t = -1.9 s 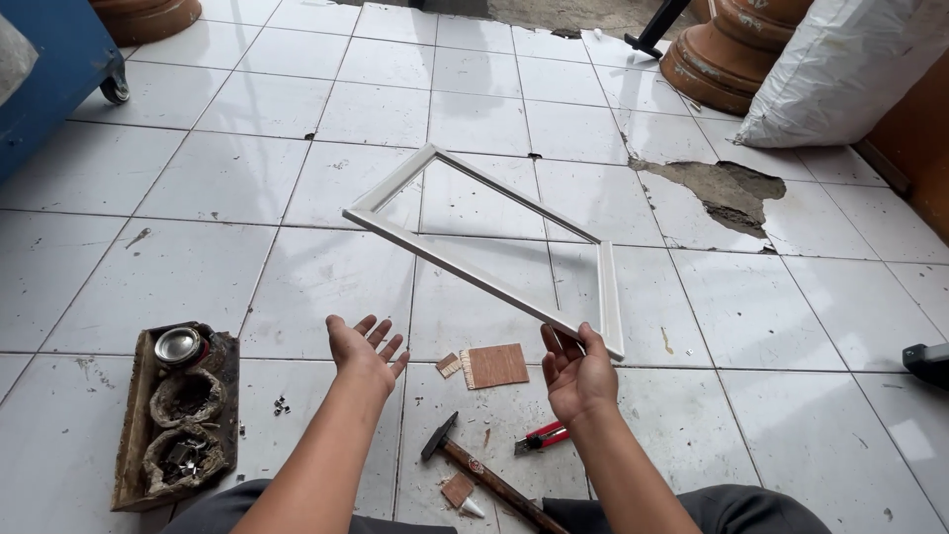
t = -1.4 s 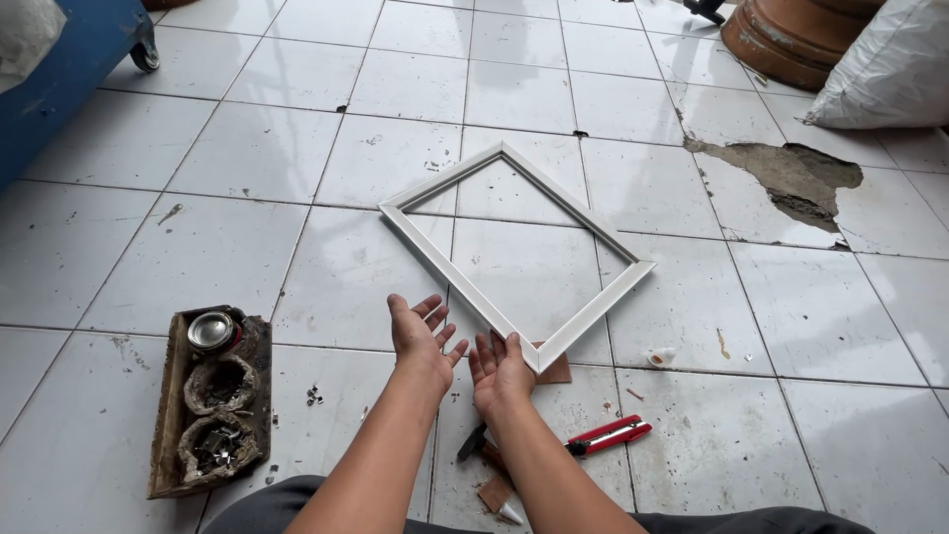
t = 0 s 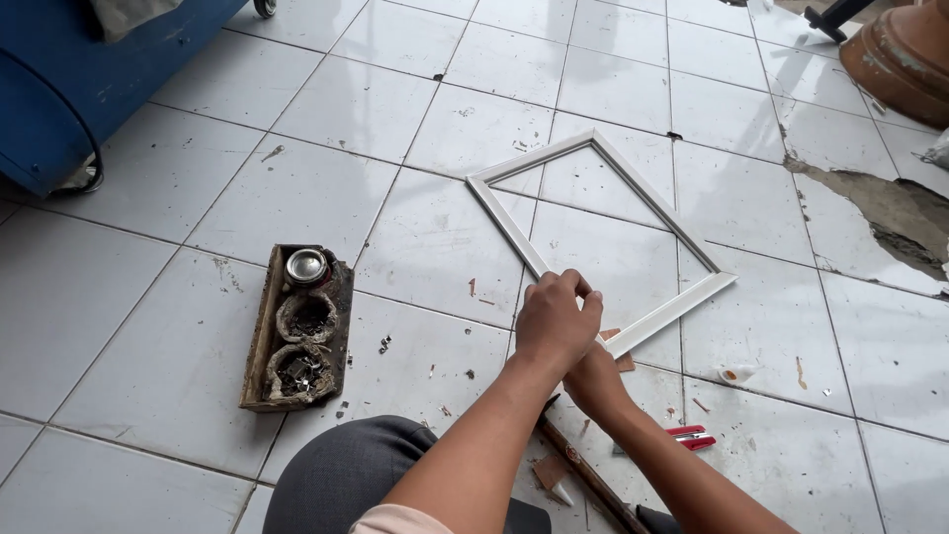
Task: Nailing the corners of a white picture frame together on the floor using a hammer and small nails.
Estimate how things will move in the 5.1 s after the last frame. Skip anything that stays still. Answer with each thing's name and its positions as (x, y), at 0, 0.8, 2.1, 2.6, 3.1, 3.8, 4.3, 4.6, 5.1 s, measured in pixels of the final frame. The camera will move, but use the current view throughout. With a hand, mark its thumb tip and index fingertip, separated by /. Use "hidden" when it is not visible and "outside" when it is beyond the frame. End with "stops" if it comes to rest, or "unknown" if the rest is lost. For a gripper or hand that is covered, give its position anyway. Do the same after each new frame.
hammer with wooden handle: (581, 466) (581, 466) (581, 466) (620, 445) (680, 416) (668, 402) (662, 396) (660, 390) (669, 374)
square plywood piece: (617, 355) (591, 345) (606, 361) stops
left hand: (591, 297)/(586, 299) (601, 410)/(611, 353) (584, 404)/(589, 352) (584, 408)/(576, 361) (591, 411)/(584, 365) (597, 435)/(613, 393) (600, 440)/(619, 401) (614, 446)/(608, 409) (632, 449)/(597, 416)
right hand: (563, 377)/(560, 368) (617, 343)/(617, 343) (594, 420)/(595, 416) (631, 478)/(630, 468) (667, 442)/(665, 433) (672, 431)/(676, 382) (666, 431)/(660, 375) (664, 422)/(656, 368) (673, 410)/(668, 358)

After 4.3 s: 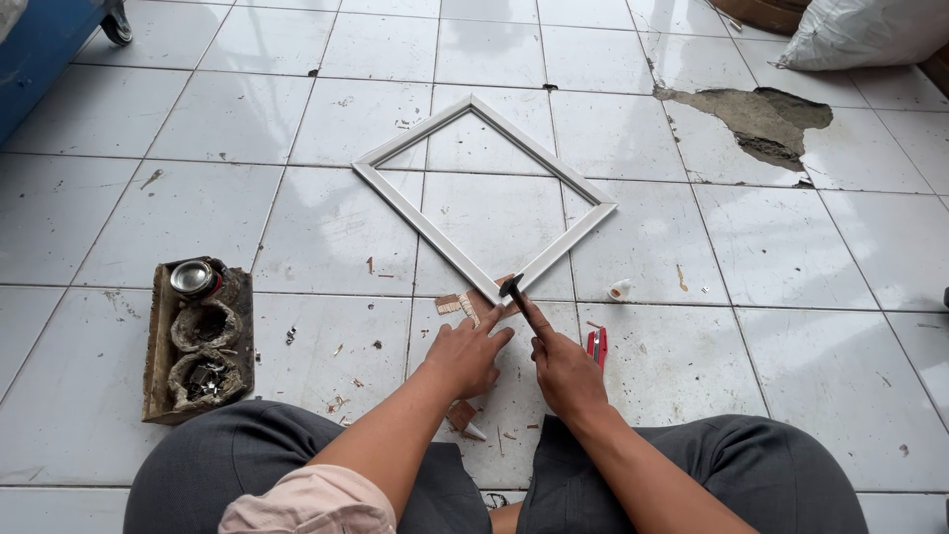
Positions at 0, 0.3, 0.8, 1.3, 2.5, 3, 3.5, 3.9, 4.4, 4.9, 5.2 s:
hammer with wooden handle: (528, 314) (527, 311) (530, 295) (535, 298) (535, 303) (528, 304) (530, 294) (523, 308) stops
left hand: (493, 369)/(508, 332) (507, 372)/(503, 342) (521, 370)/(495, 351) (511, 362)/(492, 343) (499, 283)/(500, 280) (477, 319)/(501, 295) (477, 332)/(502, 298) stops
right hand: (537, 344)/(525, 297) (537, 337)/(522, 292) (539, 324)/(528, 280) (540, 323)/(537, 281) (540, 322)/(538, 283) (538, 326)/(527, 281) (538, 321)/(534, 276) (537, 328)/(520, 287) stops

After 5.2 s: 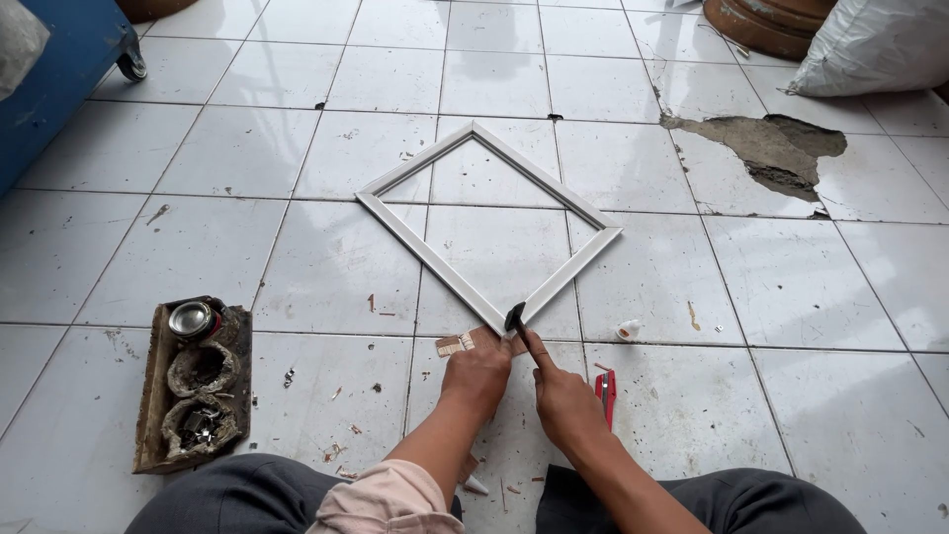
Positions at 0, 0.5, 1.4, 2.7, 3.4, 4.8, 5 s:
hammer with wooden handle: (529, 344) (505, 401) (526, 425) stops
small metal nail: hidden hidden hidden (512, 364) (505, 327) stops
left hand: (480, 371)/(507, 336) (453, 322)/(470, 328) (363, 264)/(364, 258) (501, 373)/(506, 363) (490, 375)/(485, 331) (499, 380)/(496, 333) (502, 381)/(501, 336)
right hand: (539, 372)/(528, 327) (500, 407)/(514, 422) (280, 377)/(271, 372) (518, 355)/(521, 355) (512, 330)/(508, 323) stops

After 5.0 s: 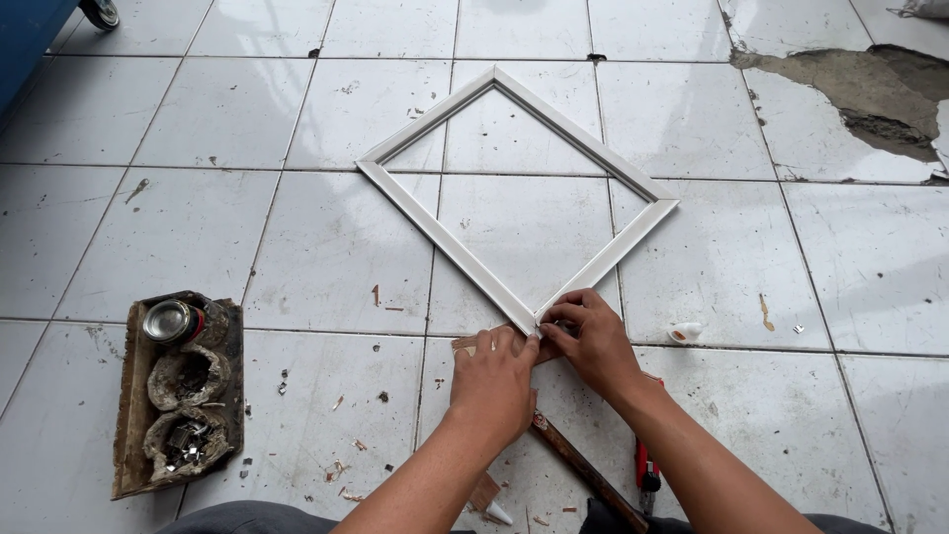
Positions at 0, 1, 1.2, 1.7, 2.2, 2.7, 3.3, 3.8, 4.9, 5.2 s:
hammer with wooden handle: (575, 460) (575, 460) (575, 460) (543, 420) (592, 371) (570, 369) (566, 360) (565, 342) (561, 356) (565, 358)
left hand: (533, 390)/(532, 335) (528, 387)/(535, 340) (530, 379)/(527, 344) (495, 363)/(487, 342) (516, 401)/(523, 346) (517, 395)/(522, 337) (521, 393)/(530, 349) (508, 395)/(530, 361) stops
right hand: (544, 327)/(544, 321) (541, 328)/(540, 322) (557, 317)/(559, 311) (540, 440)/(550, 424) (590, 412)/(598, 364) (577, 406)/(572, 354) (580, 399)/(568, 346) (580, 384)/(570, 329) (573, 395)/(561, 342) (573, 393)/(566, 344)

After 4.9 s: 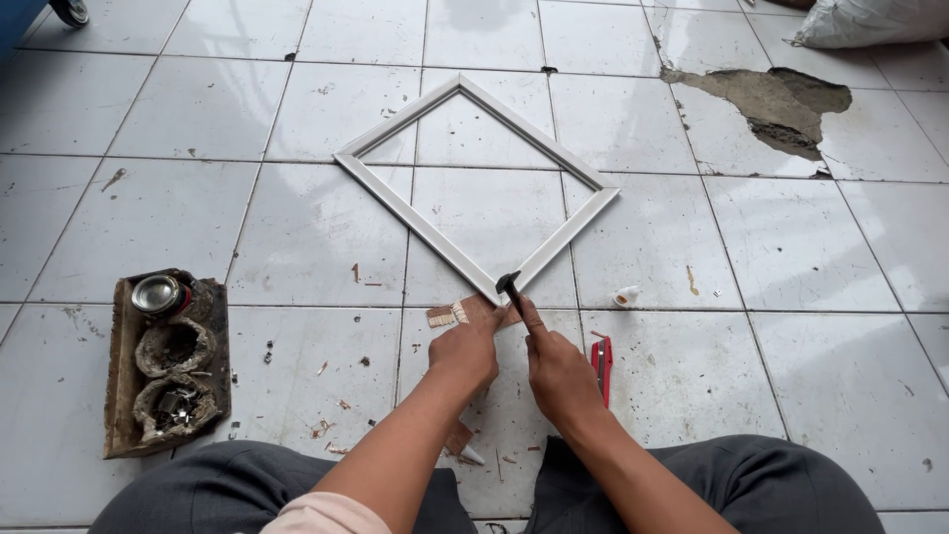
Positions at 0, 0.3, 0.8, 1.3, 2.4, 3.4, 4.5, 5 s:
white picture frame: (477, 181) (477, 181) (480, 178) (475, 187) (499, 183) stops
hammer with wooden handle: (523, 314) (527, 319) (524, 386) (528, 402) stops
left hand: (481, 352)/(499, 317) (480, 356)/(497, 320) (542, 287)/(525, 258) (462, 283)/(477, 265) (476, 296)/(484, 288) (397, 254)/(402, 232) (423, 270)/(413, 253) (435, 287)/(422, 272)
right hand: (534, 342)/(523, 298) (535, 343)/(527, 304) (532, 333)/(550, 366) (609, 233)/(572, 247) (535, 289)/(522, 294) (268, 349)/(237, 336) (426, 349)/(410, 337) (430, 353)/(422, 346)

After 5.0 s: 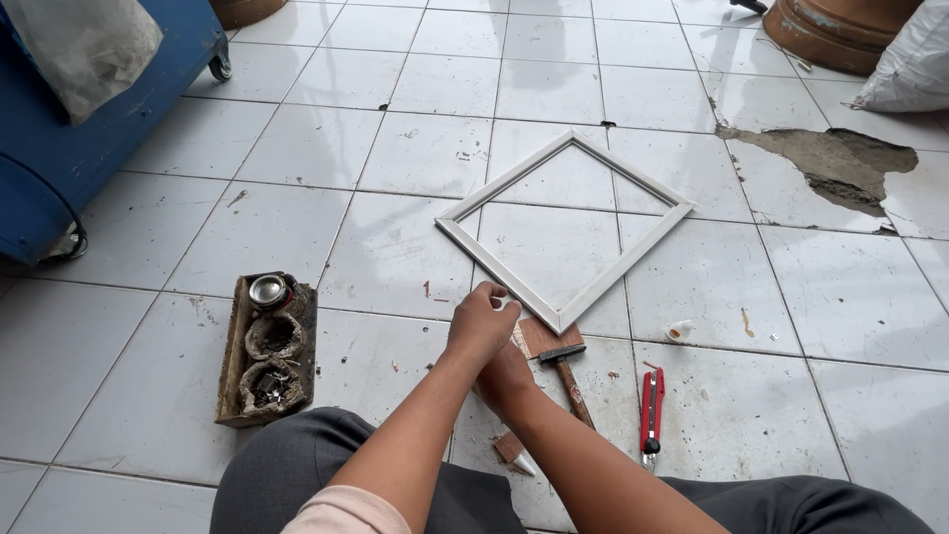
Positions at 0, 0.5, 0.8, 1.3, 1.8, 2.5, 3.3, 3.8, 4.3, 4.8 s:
hammer with wooden handle: (574, 393) (574, 393) (574, 393) (574, 393) (574, 393) (574, 393) (574, 393) (574, 393) (614, 371) (590, 335)
small metal nail: hidden hidden hidden (579, 334) (584, 327) (577, 319) (565, 320) stops
left hand: (515, 306)/(501, 294) (519, 317)/(515, 332) (543, 340)/(550, 336) (577, 338)/(565, 326) (579, 336)/(577, 327) (574, 325)/(575, 315) (538, 367)/(561, 335) (547, 369)/(561, 337) (538, 369)/(561, 326) (538, 374)/(563, 335)
right hand: (495, 373)/(488, 366) (514, 363)/(515, 356) (556, 351)/(549, 343) (582, 340)/(577, 334) (588, 329)/(588, 320) (577, 317)/(577, 321) (567, 323)/(567, 322) (582, 319)/(580, 314) (608, 380)/(614, 374) (597, 353)/(588, 309)

